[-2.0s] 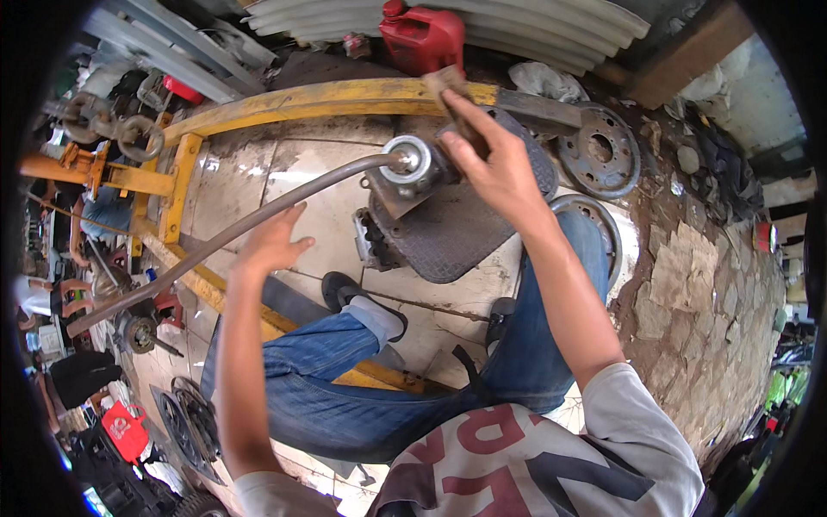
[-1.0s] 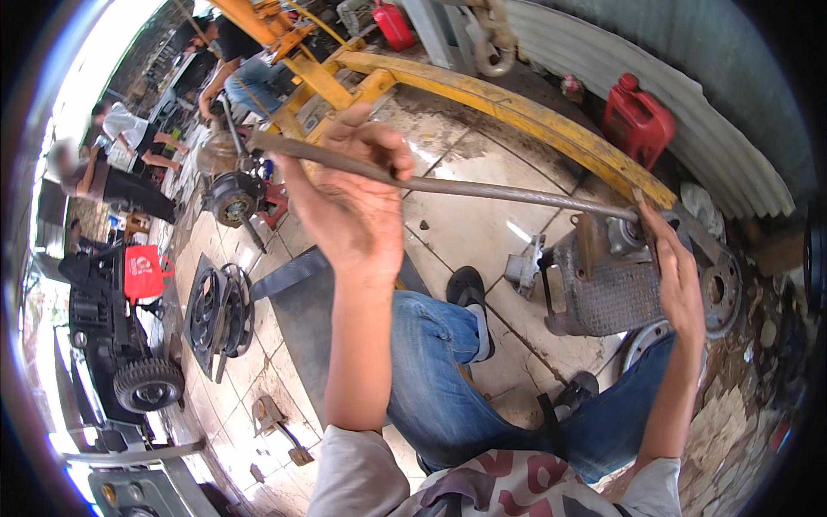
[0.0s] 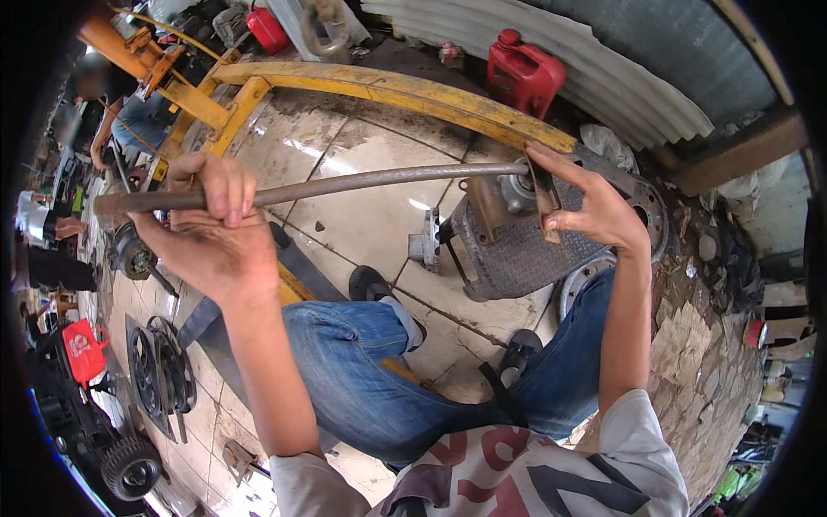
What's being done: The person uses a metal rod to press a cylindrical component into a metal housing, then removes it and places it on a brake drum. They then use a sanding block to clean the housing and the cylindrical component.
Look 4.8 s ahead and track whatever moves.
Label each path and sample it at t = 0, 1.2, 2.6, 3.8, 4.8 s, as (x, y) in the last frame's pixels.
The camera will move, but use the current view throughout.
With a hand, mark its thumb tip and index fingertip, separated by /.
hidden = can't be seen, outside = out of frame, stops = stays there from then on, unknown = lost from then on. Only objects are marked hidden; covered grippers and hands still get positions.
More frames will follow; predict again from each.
bent metal lever rod with silver housing and bracket: (381, 177) (375, 190) (366, 170) (389, 151) (327, 163)
brown strip of sandpaper: (544, 196) (529, 203) (492, 177) (483, 180) (355, 187)
left hand: (130, 198)/(194, 156) (131, 203)/(178, 208) (130, 199)/(196, 187) (140, 208)/(204, 169) (119, 233)/(188, 175)
right hand: (542, 234)/(534, 151) (510, 253)/(513, 146) (483, 201)/(453, 143) (467, 206)/(443, 153) (349, 218)/(358, 194)

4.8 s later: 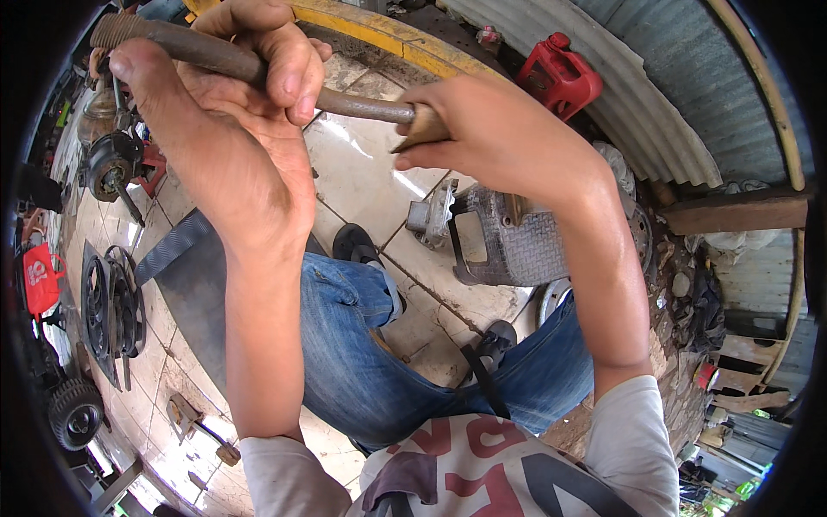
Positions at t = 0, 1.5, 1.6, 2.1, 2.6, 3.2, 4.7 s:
bent metal lever rod with silver housing and bracket: (349, 106) (467, 131) (472, 132) (487, 140) (524, 148) (588, 151) (663, 14)
brown strip of sandpaper: (423, 128) (563, 171) (580, 186) (626, 184) (631, 180) (630, 181) (615, 190)
left hand: (110, 91)/(267, 20) (89, 95)/(226, 25) (90, 92)/(226, 21) (330, 90)/(321, 70) (556, 193)/(559, 155) (595, 170)/(574, 146) (706, 38)/(694, 67)
right hand: (409, 160)/(421, 137) (537, 190)/(570, 121) (554, 207)/(585, 138) (625, 189)/(623, 164) (644, 187)/(630, 163) (635, 185)/(627, 165) (614, 208)/(611, 163)

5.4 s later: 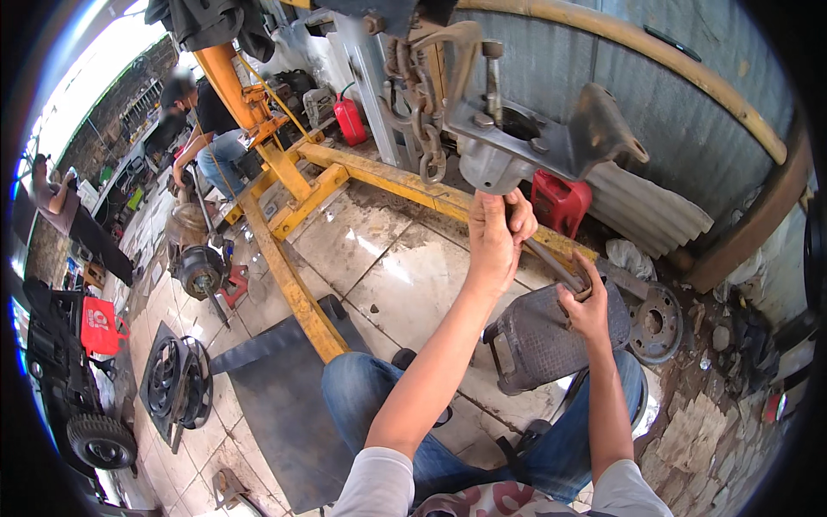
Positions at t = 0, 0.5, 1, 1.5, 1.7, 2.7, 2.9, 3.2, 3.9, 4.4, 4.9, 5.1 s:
bent metal lever rod with silver housing and bracket: (498, 165) (540, 180) (498, 189) (492, 186) (482, 187) (446, 204) (446, 203) (442, 204) (437, 205) (416, 234) (439, 235) (456, 230)
brown strip of sandpaper: (581, 288) (610, 296) (600, 297) (597, 292) (595, 288) (581, 288) (581, 289) (578, 293) (577, 292) (573, 297) (618, 236) (586, 206)
left hand: (485, 189)/(514, 203) (521, 202)/(551, 211) (486, 209)/(529, 191) (476, 204)/(524, 199) (468, 206)/(515, 202) (445, 219)/(477, 209) (445, 221)/(470, 214) (440, 222)/(466, 219) (462, 228)/(474, 214) (375, 236)/(424, 209) (424, 233)/(444, 221) (444, 232)/(449, 224)
right hand: (560, 287)/(576, 251) (593, 295)/(614, 255) (585, 294)/(604, 257) (583, 289)/(601, 253) (580, 287)/(597, 251) (570, 288)/(585, 251) (569, 289)/(583, 253) (568, 289)/(583, 253) (561, 291)/(579, 255) (556, 294)/(575, 260) (620, 267)/(616, 195) (571, 183)/(558, 115)

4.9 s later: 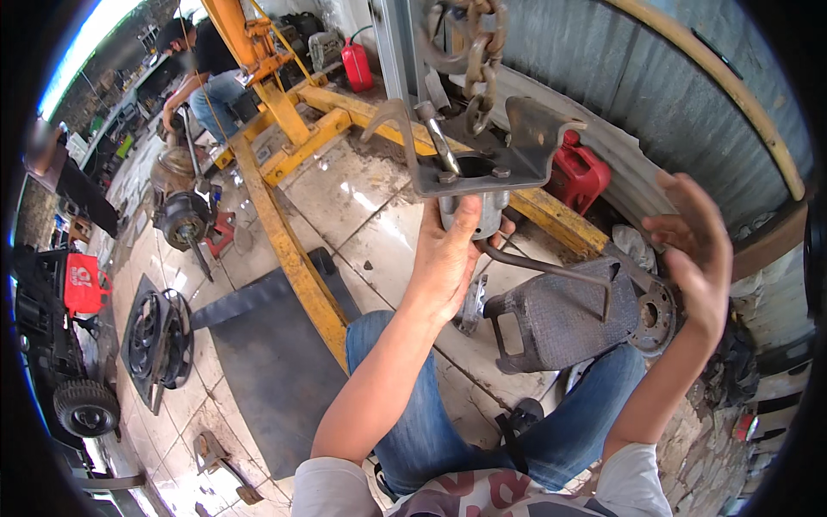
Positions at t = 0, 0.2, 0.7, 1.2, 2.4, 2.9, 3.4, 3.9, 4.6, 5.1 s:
bent metal lever rod with silver housing and bracket: (478, 194) (494, 192) (498, 196) (492, 205) (507, 180) (509, 147) (497, 160) (491, 169) (505, 203) (487, 200)
brown strip of sandpaper: (672, 233) (641, 192) (560, 113) (536, 118) hidden hidden (501, 89) (552, 105) (597, 246) (624, 318)
heavy hoist chain with hook: (479, 62) (479, 62) (486, 70) (474, 69) (455, 54) (456, 34) (462, 42) (484, 67) stops
left hand: (467, 190)/(481, 179) (486, 192)/(483, 183) (498, 194)/(493, 189) (496, 202)/(495, 193) (494, 171)/(499, 169) (488, 132)/(495, 135) (514, 164)/(497, 142) (491, 172)/(485, 147) (455, 184)/(483, 146) (423, 167)/(478, 149)
right hand: (669, 266)/(676, 189) (663, 170)/(651, 91) (515, 111)/(517, 98) (482, 112)/(506, 102) (504, 91)/(494, 60) (513, 64)/(492, 24) (507, 88)/(506, 62) (607, 29)/(579, 11) (624, 190)/(610, 161) (621, 308)/(636, 297)

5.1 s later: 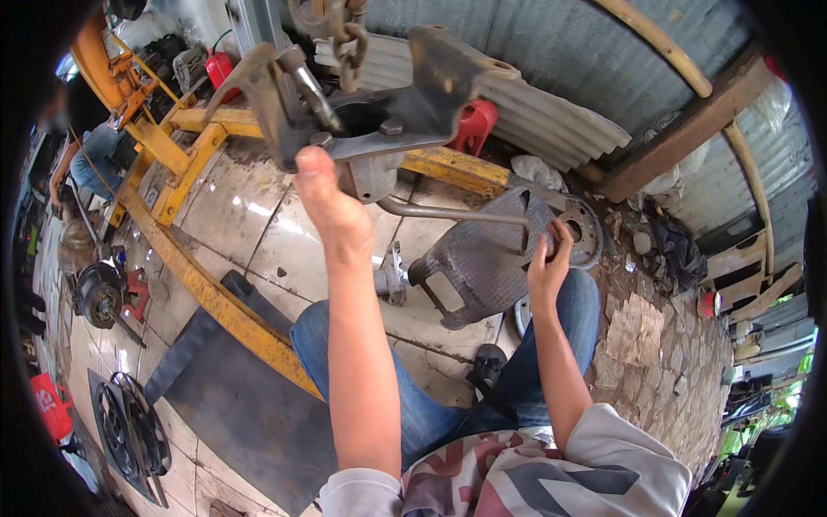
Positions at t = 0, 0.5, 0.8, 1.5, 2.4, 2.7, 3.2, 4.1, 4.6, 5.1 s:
bent metal lever rod with silver housing and bracket: (371, 165) (380, 171) (383, 160) (413, 146) (417, 171) (416, 146) (384, 158) (408, 143) (415, 133) (423, 107)
brown strip of sandpaper: (550, 242) hidden hidden hidden hidden (533, 250) stops
heavy hoist chain with hook: (349, 39) (349, 39) (349, 39) (349, 39) (349, 39) outside (342, 10) (320, 10) (328, 12) outside
left hand: (292, 152)/(350, 117) (308, 159)/(350, 107) (335, 166)/(366, 118) (452, 151)/(459, 186) (433, 159)/(440, 200) (435, 147)/(443, 191) (404, 159)/(416, 207) (429, 145)/(432, 190) (435, 140)/(441, 185) (442, 122)/(447, 158)
right hand: (545, 234)/(556, 219) (537, 155)/(516, 78) (428, 56)/(455, 13) (508, 13)/(483, 15) (498, 50)/(481, 9) (383, 78)/(365, 57) (347, 62)/(339, 62) (377, 22)/(397, 20) (386, 6)/(383, 5) outside

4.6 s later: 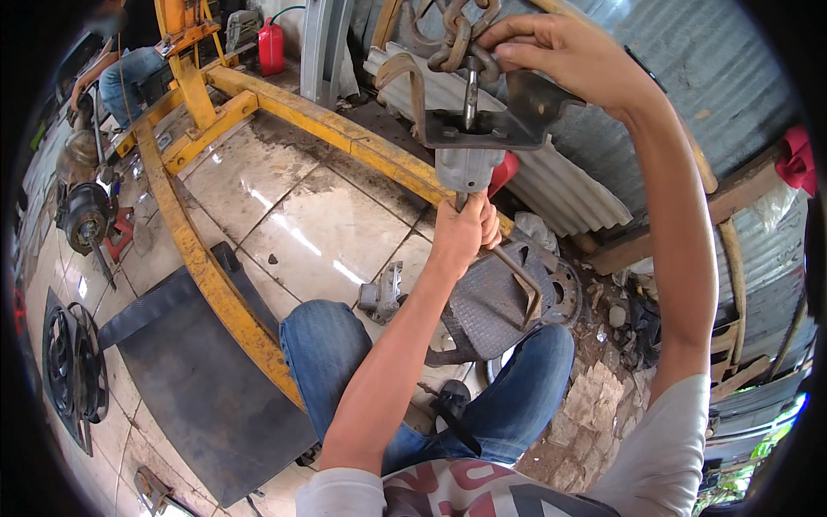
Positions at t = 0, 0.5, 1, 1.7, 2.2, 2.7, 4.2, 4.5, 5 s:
bent metal lever rod with silver housing and bracket: (467, 165) (478, 145) (474, 147) (474, 140) (482, 138) (471, 127) (494, 248) (450, 236) (408, 201)
heavy hoist chain with hook: (461, 36) (468, 25) (452, 26) (454, 26) (468, 15) (477, 25) (435, 47) (454, 55) (431, 76)
left hand: (483, 177)/(475, 218) (490, 163)/(486, 196) (481, 166)/(482, 193) (475, 156)/(481, 194) (483, 167)/(487, 204) (472, 157)/(473, 198) (395, 119)/(381, 86) (446, 111)/(439, 99) (402, 122)/(405, 108)
right hand: (497, 51)/(487, 46) (515, 36)/(505, 35) (502, 45)/(521, 45) (487, 39)/(507, 30) (492, 60)/(504, 48) (486, 54)/(502, 46) (485, 277)/(447, 235) (427, 264)/(423, 240) (377, 249)/(387, 211)

